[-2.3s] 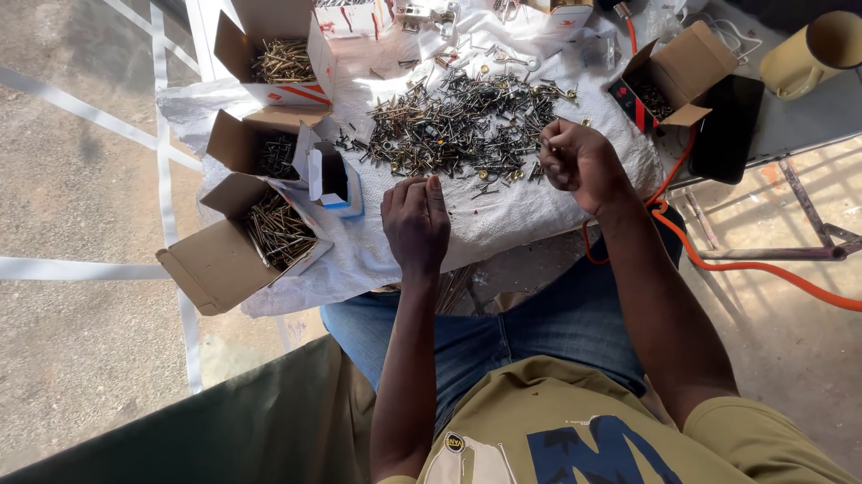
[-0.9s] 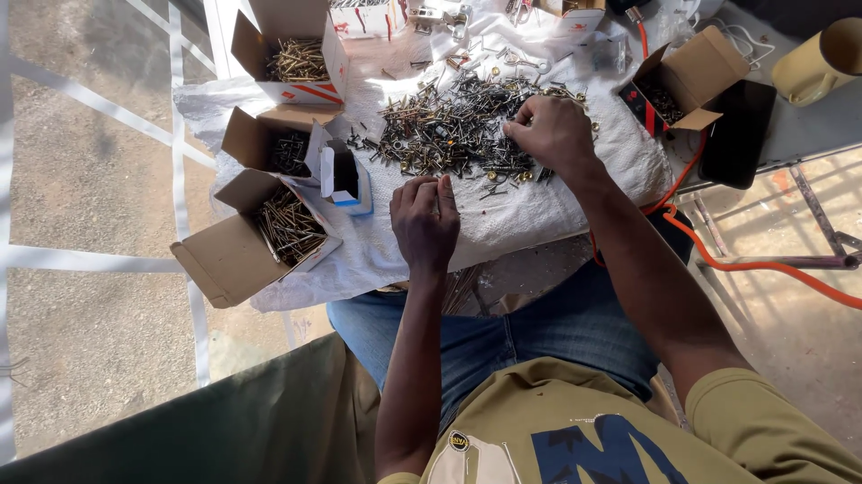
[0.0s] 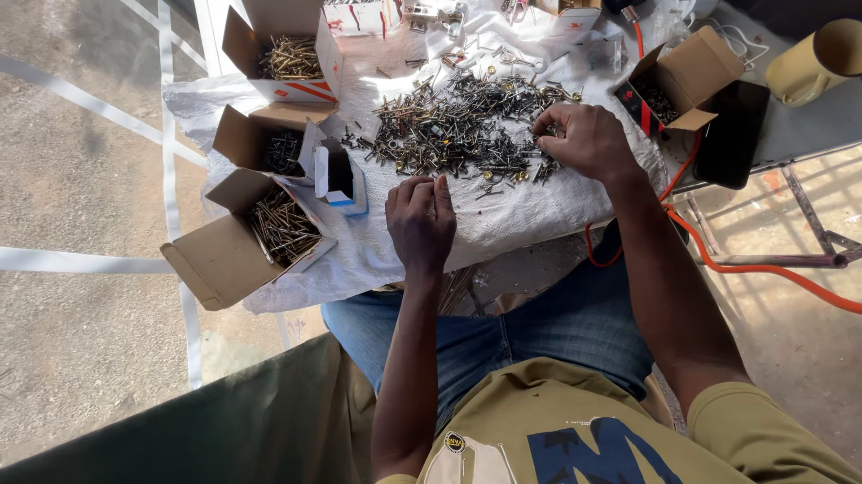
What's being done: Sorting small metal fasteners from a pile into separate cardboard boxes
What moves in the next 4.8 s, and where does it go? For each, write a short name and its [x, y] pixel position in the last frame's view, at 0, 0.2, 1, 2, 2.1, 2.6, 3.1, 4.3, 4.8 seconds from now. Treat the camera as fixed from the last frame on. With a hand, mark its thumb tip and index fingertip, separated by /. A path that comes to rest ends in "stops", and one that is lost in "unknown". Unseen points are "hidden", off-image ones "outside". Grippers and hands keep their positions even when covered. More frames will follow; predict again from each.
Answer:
right hand: [542, 144]/[537, 132] [547, 143]/[542, 131] [562, 133]/[560, 129] [546, 143]/[546, 136] [545, 136]/[547, 132] [580, 99]/[574, 114] [561, 126]/[567, 125] [528, 121]/[535, 121] [582, 96]/[576, 102]

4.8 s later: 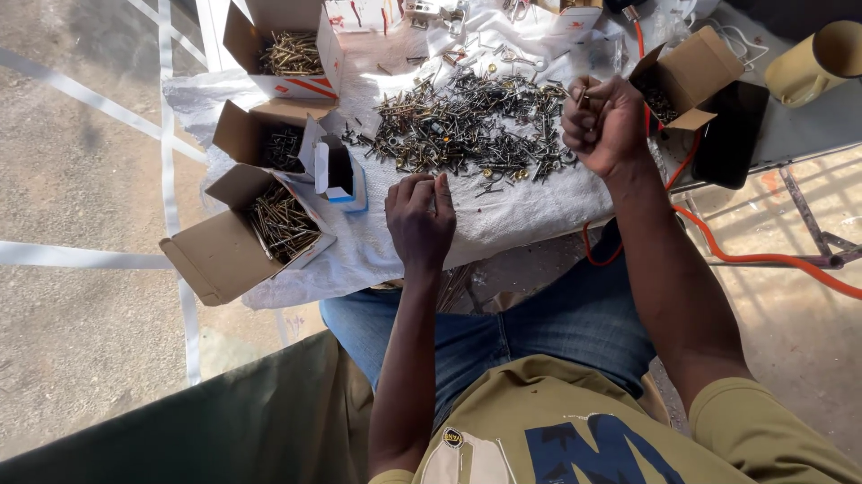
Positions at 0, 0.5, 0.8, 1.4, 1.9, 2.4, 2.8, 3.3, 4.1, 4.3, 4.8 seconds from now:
bunch of small brass screws: [587, 118] [591, 124] [594, 127] [598, 133] hidden hidden hidden hidden hidden hidden [627, 141]
left hand: [441, 179]/[439, 191] [443, 175]/[440, 192] [442, 175]/[440, 192] [444, 178]/[442, 191] [531, 146]/[532, 147] [503, 126]/[498, 118] [535, 100]/[541, 96] [524, 127]/[518, 122] [533, 105]/[526, 97] [536, 100]/[532, 93] [593, 105]/[590, 99]
right hand: [583, 97]/[577, 102] [536, 134]/[537, 132] [543, 140]/[542, 144] [602, 95]/[595, 106] [646, 96]/[617, 136] [660, 100]/[628, 137] [654, 102]/[624, 138] [650, 103]/[623, 139] [641, 98]/[622, 134] [641, 95]/[622, 130] [645, 102]/[626, 124]

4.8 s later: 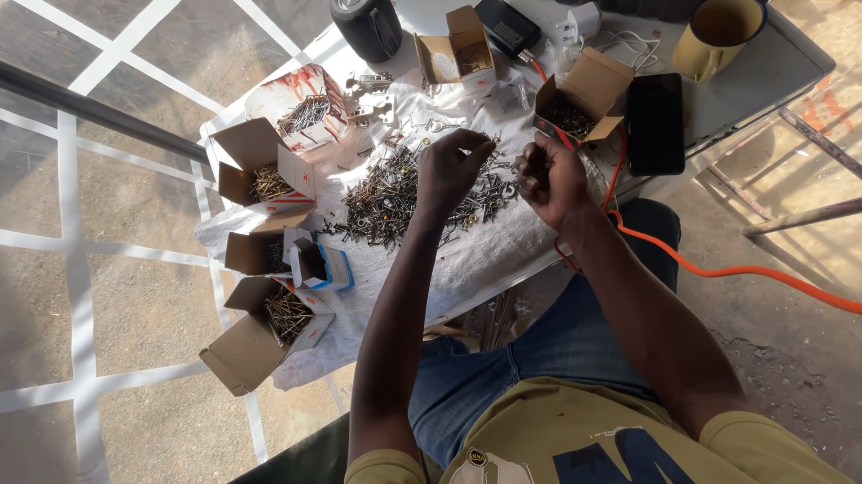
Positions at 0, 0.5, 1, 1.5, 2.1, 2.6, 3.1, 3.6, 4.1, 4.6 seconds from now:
bunch of small brass screws: [536, 168] [558, 166] [558, 165] [559, 168] [559, 171] [559, 170] [557, 170] [552, 169] [511, 156] hidden
left hand: [493, 149]/[491, 144] [484, 155]/[484, 142] [480, 156]/[476, 154] [514, 157]/[509, 152] [506, 131]/[496, 132] [476, 152]/[474, 148] [484, 149]/[482, 148] [500, 154]/[497, 148] [419, 212]/[419, 208] [415, 246]/[412, 243]
right hand: [539, 131]/[528, 155] [558, 125]/[548, 152] [557, 125]/[549, 152] [536, 133]/[519, 150] [558, 130]/[544, 156] [560, 130]/[547, 157] [558, 131]/[547, 156] [550, 130]/[536, 153] [504, 116]/[496, 137] [462, 51]/[468, 52]

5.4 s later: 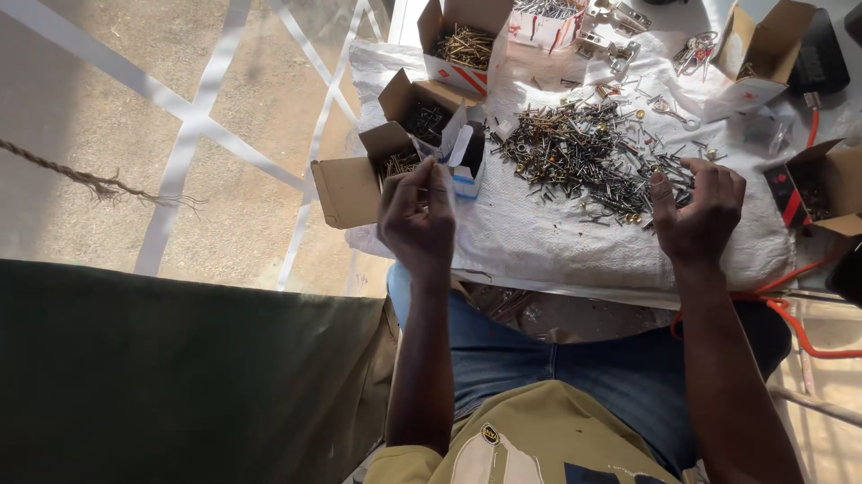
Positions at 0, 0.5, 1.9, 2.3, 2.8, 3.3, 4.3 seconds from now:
left hand: [435, 167]/[430, 157] [485, 165]/[481, 166] [549, 184]/[551, 179] [564, 195]/[559, 185] [575, 180]/[570, 177] [556, 179]/[555, 182] [556, 187]/[555, 190]
right hand: [657, 173]/[681, 165] [643, 178]/[671, 174] [666, 176]/[673, 179] [666, 176]/[673, 179] [667, 175]/[673, 178] [602, 186]/[604, 176] [562, 179]/[557, 179]

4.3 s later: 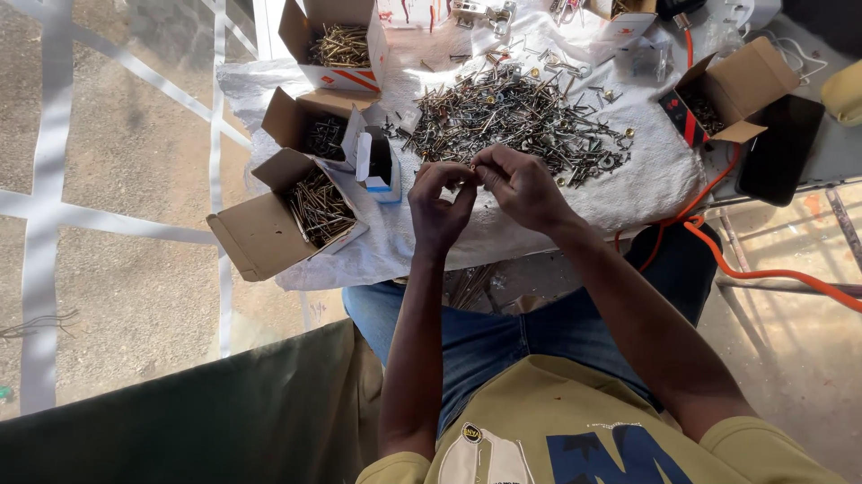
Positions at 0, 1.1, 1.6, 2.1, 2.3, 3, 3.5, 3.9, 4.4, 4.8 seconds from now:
long dark screw: hidden hidden hidden hidden hidden hidden [565, 89] [567, 95] [459, 207] hidden
left hand: [475, 173]/[475, 178] [499, 185]/[498, 169] [459, 190]/[460, 181] [467, 194]/[471, 185] [476, 185]/[478, 179] [454, 198]/[470, 194] [454, 195]/[470, 196] [457, 194]/[469, 195] [439, 200]/[462, 191] [437, 197]/[464, 195]
right hand: [480, 163]/[475, 164] [507, 190]/[504, 189] [542, 119]/[546, 109] [535, 144]/[538, 139] [504, 178]/[507, 178] [548, 106]/[539, 96] [571, 102]/[562, 91] [574, 102]/[569, 101] [467, 201]/[465, 191] [541, 127]/[547, 116]

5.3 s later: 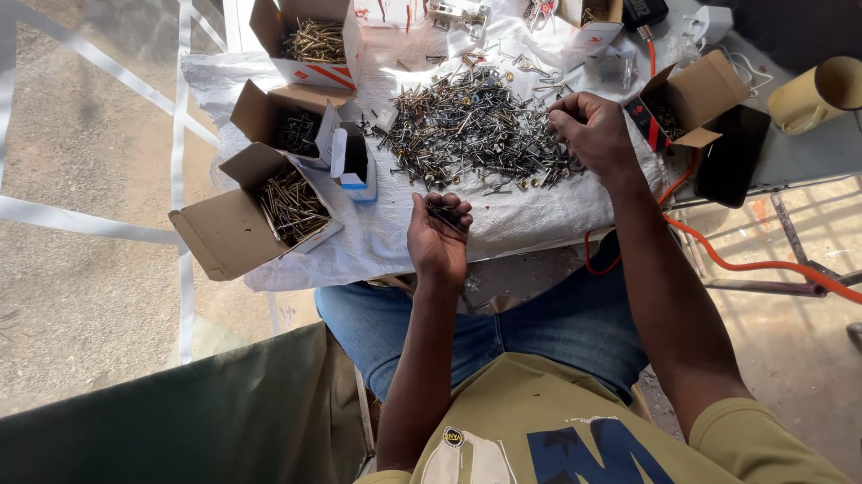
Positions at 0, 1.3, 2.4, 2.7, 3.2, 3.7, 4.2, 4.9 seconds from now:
right hand: [552, 115]/[552, 112] [524, 145]/[525, 141] [531, 123]/[537, 118] [540, 104]/[541, 110] [531, 111]/[540, 111] [568, 88]/[578, 91] [541, 90]/[540, 77] [539, 88]/[553, 88]

